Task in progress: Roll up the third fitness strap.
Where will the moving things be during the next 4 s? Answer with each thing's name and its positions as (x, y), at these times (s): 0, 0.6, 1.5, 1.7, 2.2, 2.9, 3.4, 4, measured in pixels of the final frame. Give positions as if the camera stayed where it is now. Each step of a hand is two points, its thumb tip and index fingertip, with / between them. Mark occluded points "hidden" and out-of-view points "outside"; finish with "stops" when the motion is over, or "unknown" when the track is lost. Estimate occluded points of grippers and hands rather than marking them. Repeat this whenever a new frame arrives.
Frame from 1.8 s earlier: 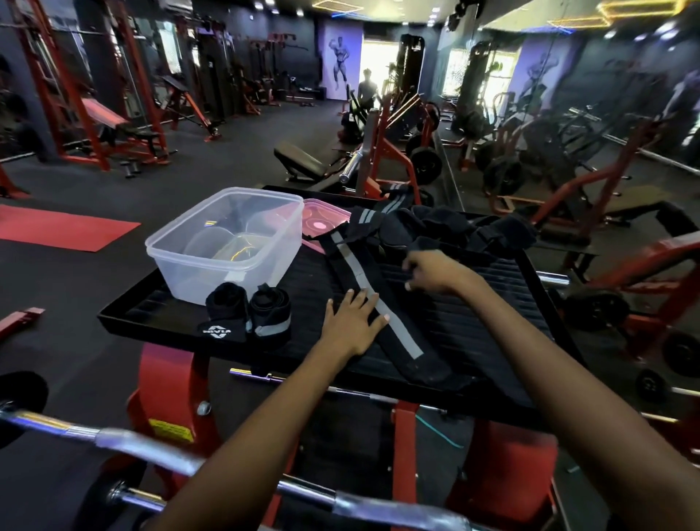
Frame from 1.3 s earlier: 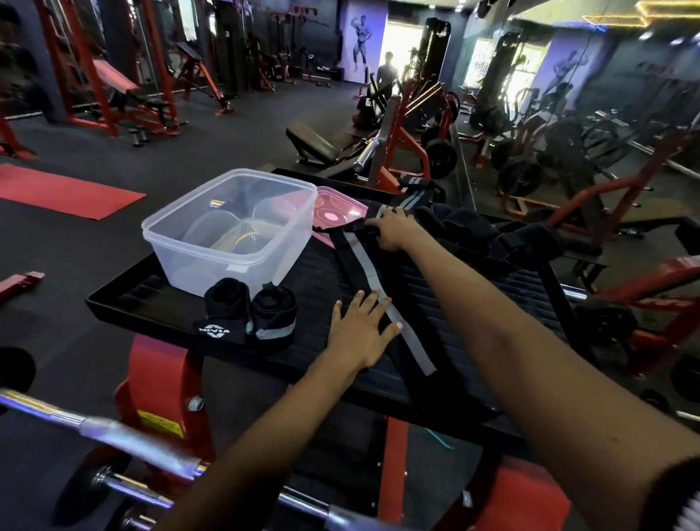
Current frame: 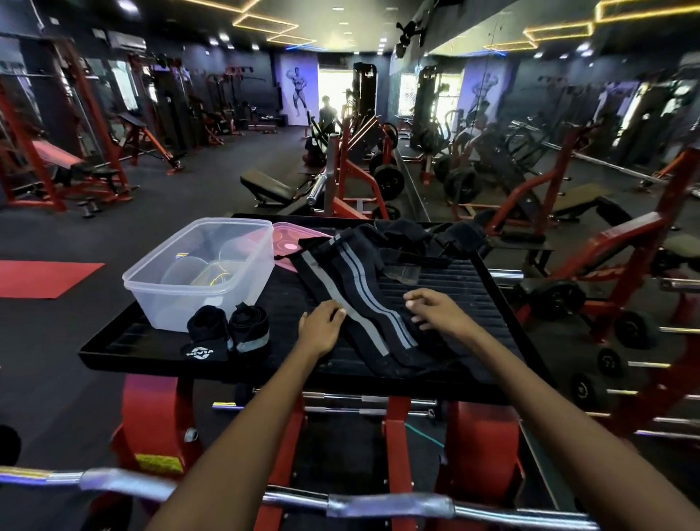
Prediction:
black strap with two grey stripes: (370, 296) (363, 310) (351, 327) (350, 324) (350, 314) (351, 316) (349, 314) (348, 310)
left hand: (342, 308)/(344, 308) (330, 292)/(339, 304) (339, 288)/(328, 285) (338, 281)/(332, 278) (343, 280)/(342, 267) (346, 280)/(343, 271) (342, 279)/(339, 276) (339, 281)/(336, 273)
right hand: (409, 302)/(403, 303) (381, 311)/(373, 314) (365, 292)/(360, 271) (357, 279)/(352, 270) (358, 274)/(359, 269) (359, 281)/(356, 273) (359, 280)/(358, 271) (358, 274)/(357, 272)

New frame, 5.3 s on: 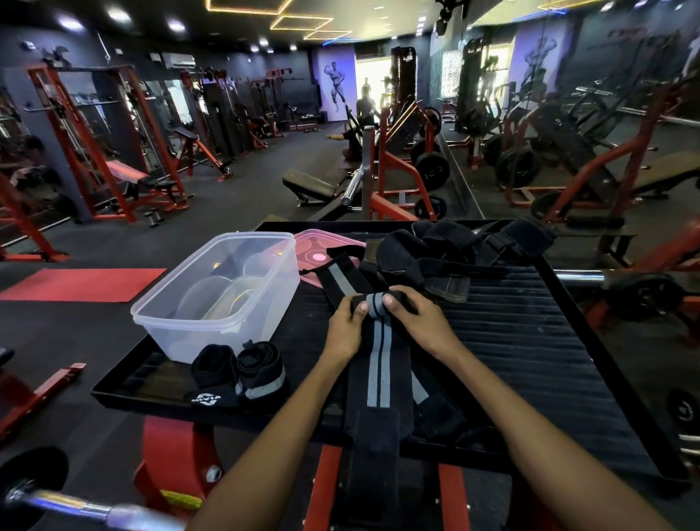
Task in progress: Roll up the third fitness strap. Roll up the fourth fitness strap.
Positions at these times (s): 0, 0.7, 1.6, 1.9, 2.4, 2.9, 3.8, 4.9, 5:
black strap with two grey stripes: (380, 337) (385, 336) (385, 335) (384, 332) (383, 325) (386, 317) (383, 297) (361, 320) (350, 321)
left hand: (365, 302)/(365, 298) (369, 306)/(367, 299) (371, 304)/(373, 300) (370, 300)/(377, 297) (368, 301)/(368, 291) (368, 300)/(370, 288) (364, 304)/(374, 288) (345, 338)/(342, 313) (337, 361)/(322, 334)
right hand: (386, 300)/(386, 290) (395, 294)/(393, 280) (392, 295)/(393, 289) (393, 295)/(390, 289) (397, 292)/(391, 288) (400, 294)/(392, 289) (393, 295)/(387, 292) (360, 320)/(363, 301) (343, 328)/(348, 298)

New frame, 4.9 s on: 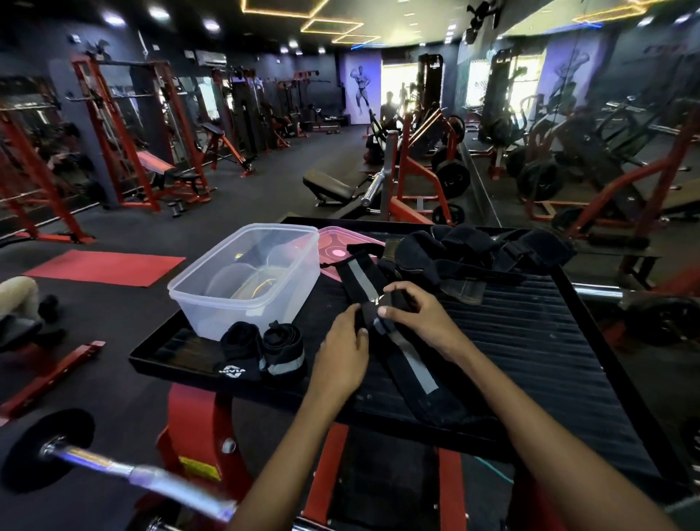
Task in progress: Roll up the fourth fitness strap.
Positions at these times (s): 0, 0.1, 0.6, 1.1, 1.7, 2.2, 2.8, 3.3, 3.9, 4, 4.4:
black strap with two grey stripes: (378, 312) (368, 312) (314, 295) stops
black strap with one grey stripe: (405, 350) (405, 350) (405, 350) (390, 331) (393, 328) (399, 394) (387, 394) (384, 395) (387, 391) stops
left hand: (363, 326)/(361, 303) (354, 347)/(342, 322) (352, 365)/(339, 363) (359, 344)/(357, 331) (353, 308)/(366, 317) (375, 337)/(373, 316) (372, 328)/(376, 311) (380, 334)/(370, 321) (379, 330)/(377, 318) (380, 330)/(376, 320) (377, 326)/(375, 326)
right hand: (379, 311)/(382, 294) (362, 316)/(368, 290) (311, 317)/(309, 282) (395, 330)/(420, 330) (426, 356)/(419, 362) (416, 325)/(414, 351) (398, 342)/(395, 320) (406, 326)/(395, 315) (397, 333)/(398, 323) (396, 334)/(397, 323) (392, 337)/(392, 324)

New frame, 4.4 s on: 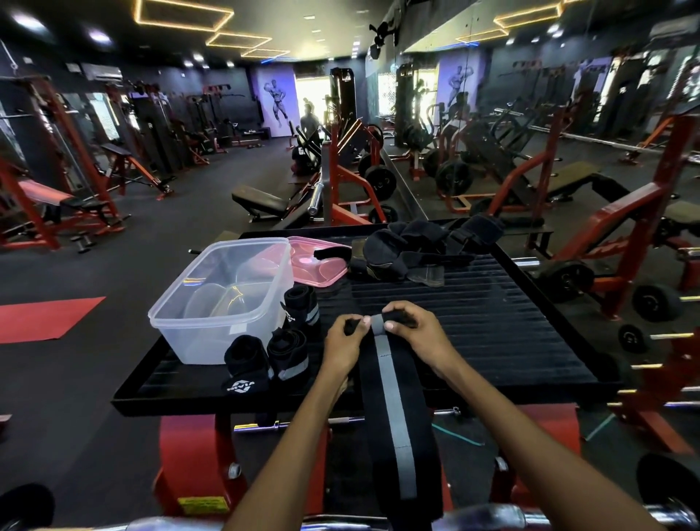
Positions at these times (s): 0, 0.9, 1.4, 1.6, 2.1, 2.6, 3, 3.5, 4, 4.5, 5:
black strap with one grey stripe: (388, 370) (381, 362) (379, 358) (384, 356) (384, 354) (383, 354) (382, 348) (383, 341) (379, 335) (372, 329) (380, 313)
left hand: (368, 318)/(365, 318) (364, 319)/(364, 320) (363, 327)/(361, 318) (367, 320)/(365, 320) (371, 311)/(374, 322) (365, 319)/(363, 313) (368, 324)/(366, 313) (364, 318)/(366, 314) (357, 321)/(364, 312) (353, 325)/(357, 310) (363, 334)/(367, 305)
right hand: (385, 324)/(382, 312) (385, 317)/(384, 308) (385, 317)/(382, 308) (390, 318)/(387, 304) (393, 313)/(388, 306) (396, 309)/(387, 314) (388, 319)/(385, 310) (393, 316)/(388, 307) (392, 319)/(382, 308) (398, 334)/(376, 308) (393, 306)/(389, 307)

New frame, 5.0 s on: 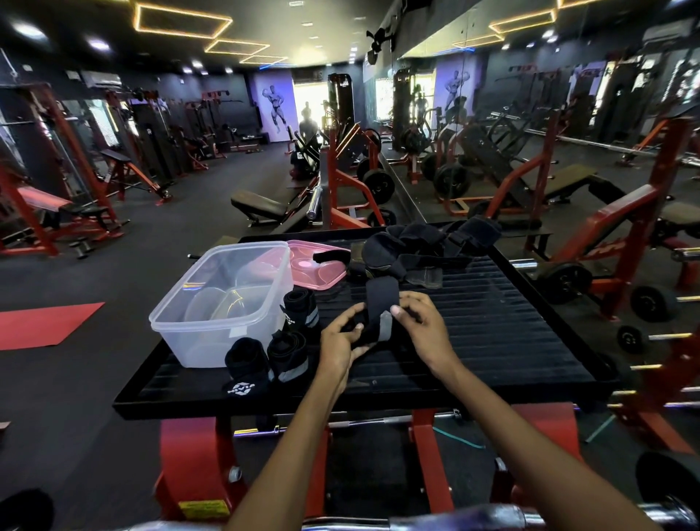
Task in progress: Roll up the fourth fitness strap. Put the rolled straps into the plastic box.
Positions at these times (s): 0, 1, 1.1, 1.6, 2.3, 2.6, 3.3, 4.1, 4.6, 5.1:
black strap with two grey stripes: (301, 309) (301, 309) (301, 309) (301, 309) (301, 309) (301, 309) (301, 309) (301, 309) (307, 306) (318, 300)
black strap with one grey stripe: (380, 315) (384, 317) (381, 310) (333, 313) (332, 317) (332, 317) (332, 317) (332, 317) (332, 304) (344, 295)
rolled black strap with white logo: (247, 366) (247, 366) (247, 366) (247, 366) (247, 362) (229, 336) (196, 318) (191, 321) stops
rolled black strap with grey band: (288, 357) (288, 357) (288, 357) (288, 357) (286, 351) (277, 319) (226, 310) (231, 317) stops
left hand: (362, 335)/(366, 307) (355, 333)/(352, 322) (349, 347)/(345, 334) (357, 379)/(350, 378) (270, 376)/(234, 359) (254, 347)/(227, 318) (201, 324)/(207, 309) (217, 266)/(221, 252) (299, 316)/(299, 277) (326, 322)/(314, 295)
right hand: (392, 308)/(388, 309) (377, 312)/(389, 295) (362, 317)/(370, 291) (328, 331)/(330, 289) (277, 380)/(281, 331) (262, 346)/(265, 298) (225, 317)/(233, 308) (226, 276)/(235, 265) (313, 313)/(321, 290) (334, 312)/(342, 284)

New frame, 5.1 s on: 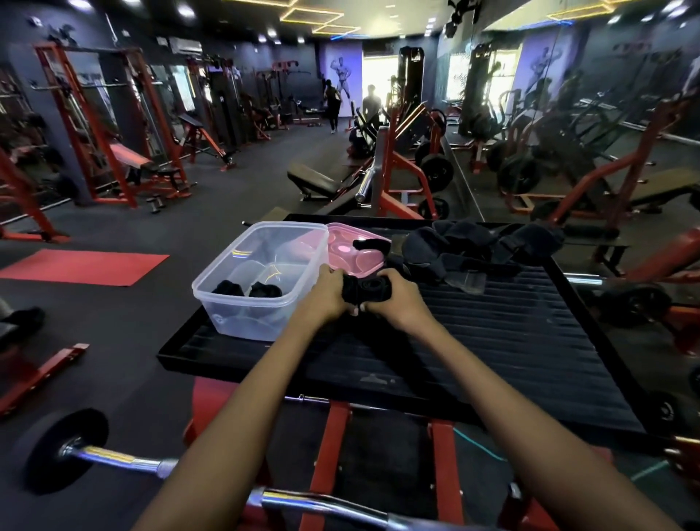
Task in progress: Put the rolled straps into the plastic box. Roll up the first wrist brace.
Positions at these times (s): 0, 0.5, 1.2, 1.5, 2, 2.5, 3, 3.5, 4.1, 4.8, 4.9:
black strap with two grey stripes: (349, 290) (259, 222) (245, 275) stops
black strap with one grey stripe: (375, 290) (292, 219) (275, 275) (279, 280) stops
black wrist brace: (423, 251) (423, 251) (423, 251) (423, 251) (423, 251) (423, 251) (423, 251) (442, 278) (380, 319) stops
black wrist brace: (390, 255) (390, 255) (390, 255) (390, 255) (390, 255) (390, 255) (390, 255) (390, 255) (390, 255) (402, 259) (407, 258)
left hand: (354, 313)/(346, 284) (275, 246)/(265, 221) (249, 291)/(247, 267) (257, 266)/(249, 249) (325, 239)/(328, 235) (411, 303)/(416, 296) (409, 312)/(394, 298) (404, 296)/(397, 291) (366, 318)/(352, 290) (358, 312)/(348, 288) (357, 313)/(348, 289)
right hand: (362, 306)/(375, 278) (282, 240)/(292, 207) (271, 283)/(279, 277) (268, 272)/(280, 260) (344, 244)/(347, 239) (442, 282)/(443, 278) (437, 286)/(439, 256) (450, 294)/(458, 293) (417, 282)/(420, 282) (409, 271)/(415, 267) (417, 271)/(421, 268)

